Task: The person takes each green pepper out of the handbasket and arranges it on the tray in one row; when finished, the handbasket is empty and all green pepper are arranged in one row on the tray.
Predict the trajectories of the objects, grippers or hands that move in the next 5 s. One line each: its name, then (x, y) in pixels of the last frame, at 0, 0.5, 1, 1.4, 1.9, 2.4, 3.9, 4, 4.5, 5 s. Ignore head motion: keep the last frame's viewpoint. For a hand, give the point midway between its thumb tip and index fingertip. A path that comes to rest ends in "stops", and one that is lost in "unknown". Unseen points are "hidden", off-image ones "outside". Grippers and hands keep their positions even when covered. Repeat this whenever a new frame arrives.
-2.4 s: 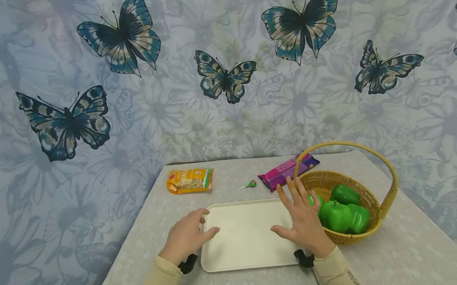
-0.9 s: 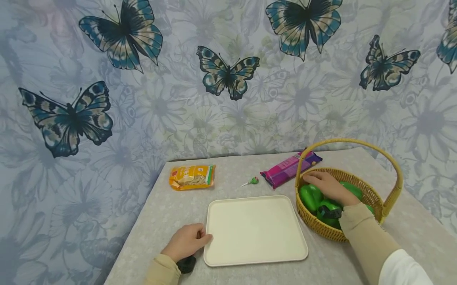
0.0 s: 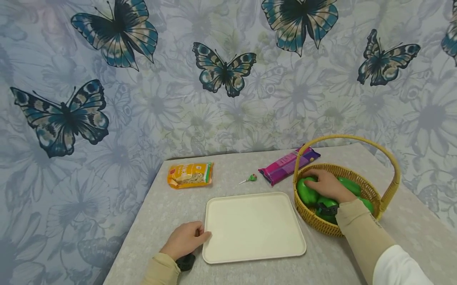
green bell pepper: (308, 191) (308, 185) (308, 184) (308, 184) (309, 182) (313, 177) (213, 203) stops
right hand: (296, 178) (300, 174) (300, 175) (297, 176) (299, 174) (303, 169) (204, 198) stops

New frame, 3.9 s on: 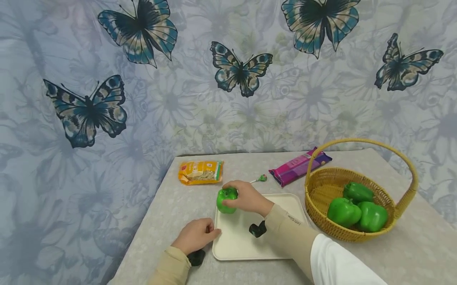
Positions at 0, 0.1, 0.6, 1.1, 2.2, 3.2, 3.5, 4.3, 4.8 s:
dark green bell pepper: (358, 193) (358, 193) (358, 193) (358, 193) (358, 193) (358, 193) hidden hidden (335, 186)
right hand: (217, 195) (216, 196) (215, 195) (216, 194) (236, 179) (331, 169) (330, 180) (329, 179) (324, 172)

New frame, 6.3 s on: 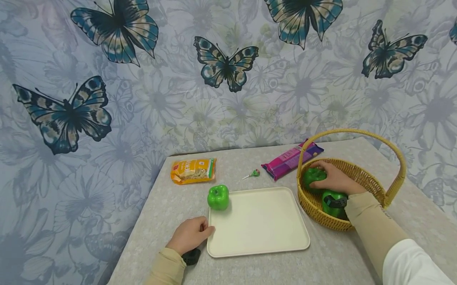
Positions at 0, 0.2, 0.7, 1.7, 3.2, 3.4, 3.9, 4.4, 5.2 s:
dark green bell pepper: (314, 179) (314, 179) (317, 173) (285, 189) (241, 197) stops
right hand: (304, 176) (303, 175) (307, 168) (276, 185) (231, 194) (232, 194) (234, 191) (280, 168) (307, 174)

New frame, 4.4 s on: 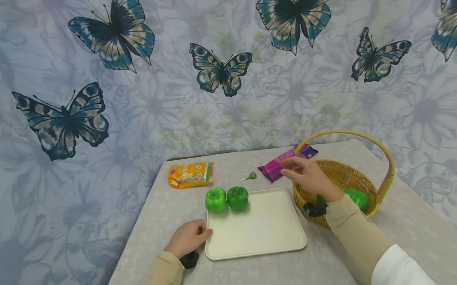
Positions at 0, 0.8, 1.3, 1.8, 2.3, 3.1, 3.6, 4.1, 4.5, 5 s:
green bell pepper: (323, 202) (323, 202) (323, 202) (325, 199) (319, 190) (316, 187) (316, 184) (315, 187) stops
right hand: (275, 169) (302, 175) (301, 178) (306, 183) (298, 176) (300, 173) (299, 173) (296, 179) (297, 173) (295, 171)

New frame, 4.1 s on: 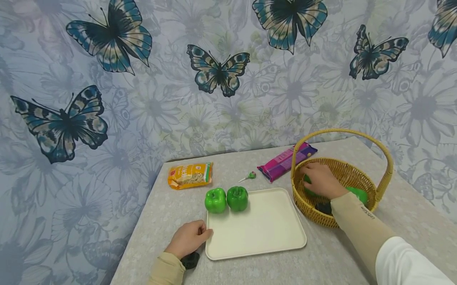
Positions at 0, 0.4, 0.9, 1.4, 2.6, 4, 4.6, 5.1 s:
green bell pepper: (313, 185) (313, 186) (310, 186) (313, 180) (307, 180) (297, 174) (260, 192) (258, 195)
right hand: (295, 178) (296, 172) (294, 170) (294, 172) (295, 174) (286, 168) (249, 188) (247, 189)

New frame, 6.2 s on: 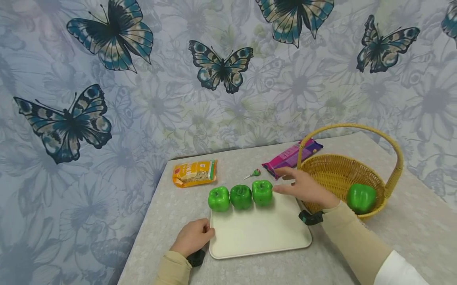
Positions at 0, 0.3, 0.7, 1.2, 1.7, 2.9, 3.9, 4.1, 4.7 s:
green bell pepper: (361, 198) (361, 198) hidden hidden hidden (340, 187) (331, 178) (329, 179) (323, 176)
right hand: (269, 179) (306, 161) (323, 172) (326, 179) (330, 177) (320, 166) (314, 164) (311, 168) (310, 167)

